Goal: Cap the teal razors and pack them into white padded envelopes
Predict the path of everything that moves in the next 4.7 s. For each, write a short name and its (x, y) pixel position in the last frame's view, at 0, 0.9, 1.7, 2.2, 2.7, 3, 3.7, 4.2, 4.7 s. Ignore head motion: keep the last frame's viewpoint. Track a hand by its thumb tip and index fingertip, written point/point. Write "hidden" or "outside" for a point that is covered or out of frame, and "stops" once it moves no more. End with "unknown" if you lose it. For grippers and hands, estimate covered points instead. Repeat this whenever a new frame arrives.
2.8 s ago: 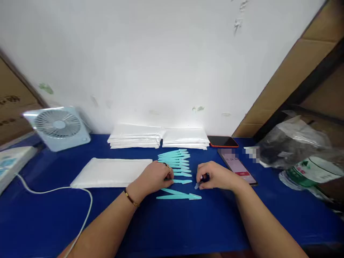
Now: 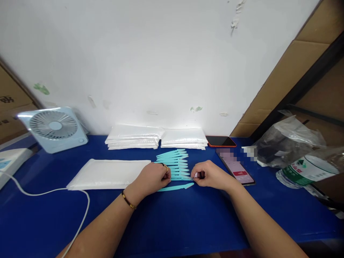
bunch of teal razors: (174, 163) (174, 163) (174, 163) (174, 163) (174, 163) (176, 165) (178, 162) (183, 153) (187, 162)
teal razor: (175, 188) (180, 185) (182, 183) (177, 184) (177, 184) hidden hidden hidden hidden
clear razor cap: hidden (203, 176) (193, 181) hidden hidden hidden hidden hidden hidden
left hand: (170, 180)/(168, 181) (169, 185)/(169, 189) (179, 183)/(180, 178) unknown
right hand: (199, 180)/(194, 181) (208, 179)/(203, 180) (195, 177)/(191, 178) unknown

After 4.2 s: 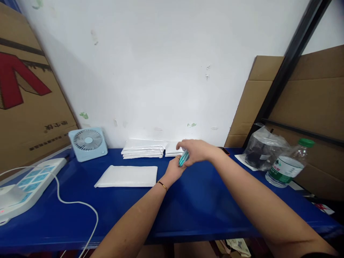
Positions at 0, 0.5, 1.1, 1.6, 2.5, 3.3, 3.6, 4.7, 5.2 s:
white padded envelope: (128, 176) (128, 176) (128, 176) (128, 176) (148, 186) (164, 193) (163, 191) (159, 182) (157, 187)
bunch of teal razors: (184, 158) (187, 167) (187, 174) (189, 179) (190, 169) (201, 179) (198, 181) (189, 176) (192, 183)
left hand: (186, 164)/(185, 162) (184, 167)/(183, 164) (183, 175)/(181, 172) (174, 170)/(171, 157) (154, 190)/(154, 164) (177, 211)/(175, 174) (179, 196)/(181, 172) (183, 192)/(185, 165) (184, 205)/(185, 170)
right hand: (185, 163)/(179, 151) (180, 160)/(181, 159) (192, 181)/(190, 175) (183, 185)/(189, 188) (198, 173)/(196, 169) (212, 178)/(210, 177) (209, 175)/(206, 177) (194, 186)/(182, 171) (198, 164)/(190, 164)

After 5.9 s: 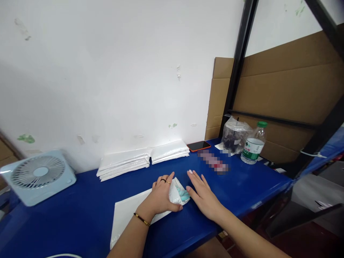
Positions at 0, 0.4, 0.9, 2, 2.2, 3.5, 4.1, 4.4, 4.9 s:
white padded envelope: (146, 208) (147, 208) (149, 203) (168, 201) (168, 202) (169, 147) (173, 146) stops
white padded envelope: (124, 158) (124, 158) (124, 158) (124, 158) (124, 158) (124, 158) (123, 157) (130, 152) (142, 169)
left hand: (182, 211)/(175, 173) (182, 213)/(175, 173) (179, 222)/(182, 176) (168, 229)/(169, 232) (170, 219)/(166, 233) (148, 214)/(147, 202) (149, 215)/(146, 202) (145, 202)/(148, 192) (139, 163)/(134, 153)
right hand: (187, 190)/(186, 174) (185, 211)/(188, 185) (198, 202)/(184, 187) (193, 211)/(193, 213) (189, 208)/(189, 209) (182, 140)/(185, 138) (145, 151)/(143, 151) (152, 140)/(150, 143) (172, 169)/(167, 170)

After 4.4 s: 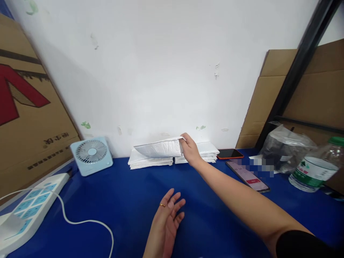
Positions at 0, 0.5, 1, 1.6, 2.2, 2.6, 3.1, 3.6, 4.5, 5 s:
white padded envelope: (160, 148) (171, 167) (173, 154) (157, 157) (177, 153) (165, 148) (151, 182) stops
bunch of teal razors: hidden hidden (213, 183) (217, 172) (214, 190) stops
teal razor: hidden hidden hidden hidden (213, 187) (193, 194) (181, 191) (193, 177) hidden hidden
teal razor: hidden hidden hidden hidden hidden hidden hidden hidden (201, 180) (197, 169)
left hand: (171, 200)/(173, 190) (172, 161)/(166, 150) (190, 150)/(180, 138) (160, 154)/(156, 144) (186, 153)/(173, 137) (177, 159)/(163, 139) (179, 192)/(179, 187) (187, 180)/(186, 177) (192, 183)/(190, 186) (185, 172)/(184, 177)
right hand: (181, 139)/(179, 142) (198, 172)/(193, 172) (200, 169)/(197, 174) (215, 161)/(216, 169) (210, 168)/(213, 176) (208, 168)/(211, 175) (233, 193)/(228, 186) (216, 201)/(215, 196) (210, 175)/(208, 175) (211, 168)/(208, 167)

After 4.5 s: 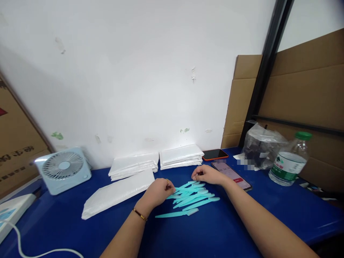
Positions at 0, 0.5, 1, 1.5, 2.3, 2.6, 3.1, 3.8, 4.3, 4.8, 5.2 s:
teal razor: (184, 186) (179, 176) (178, 178) (174, 179) (176, 177) stops
teal razor: hidden hidden hidden (175, 190) (180, 183) (176, 180) (177, 180) hidden hidden hidden hidden
teal razor: hidden hidden hidden hidden (182, 190) (182, 190) (177, 182) (179, 181) hidden hidden hidden
teal razor: hidden hidden hidden hidden hidden hidden (185, 193) (183, 189) (178, 185) (177, 186) hidden
left hand: (175, 190)/(173, 194) (167, 179)/(167, 184) (171, 184)/(168, 190) (165, 183)/(165, 181) (175, 186)/(172, 189) (170, 183)/(168, 181) (167, 186)/(166, 187) (177, 189)/(172, 195) (174, 189)/(170, 187) (166, 188)/(165, 186) (180, 193)/(177, 195)
right hand: (194, 179)/(193, 180) (193, 172)/(191, 172) (190, 172)/(189, 174) (193, 172)/(192, 171) (188, 181)/(190, 180) (194, 175)/(197, 175) (195, 180)/(197, 178) (193, 186)/(195, 185) (197, 184)/(198, 181) (198, 180)/(201, 178) (196, 190)/(198, 189)

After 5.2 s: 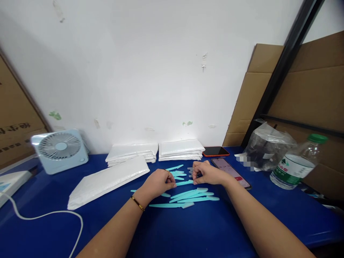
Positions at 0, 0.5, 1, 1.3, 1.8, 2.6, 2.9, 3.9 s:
teal razor: (184, 183) (169, 178) hidden hidden hidden hidden hidden hidden
teal razor: (156, 192) (153, 193) (179, 181) (176, 175) hidden hidden hidden hidden
teal razor: hidden hidden hidden (188, 194) (183, 183) (177, 178) hidden hidden
teal razor: hidden hidden hidden hidden (188, 191) (181, 190) (176, 181) (176, 181)
teal razor: hidden hidden hidden hidden (189, 194) (189, 194) (189, 194) (174, 174)
left hand: (176, 185)/(174, 186) (154, 189)/(154, 182) (170, 182)/(169, 182) (170, 176)/(170, 173) (173, 183)/(171, 185) (176, 180)/(174, 179) (170, 176)/(169, 178) (168, 176)/(168, 174)
right hand: (194, 184)/(196, 183) (193, 170)/(196, 171) (186, 180)/(188, 182) (198, 178)/(199, 177) (195, 182)/(197, 181) (198, 190)/(198, 187) (194, 173)/(195, 174) (209, 195)/(206, 187)

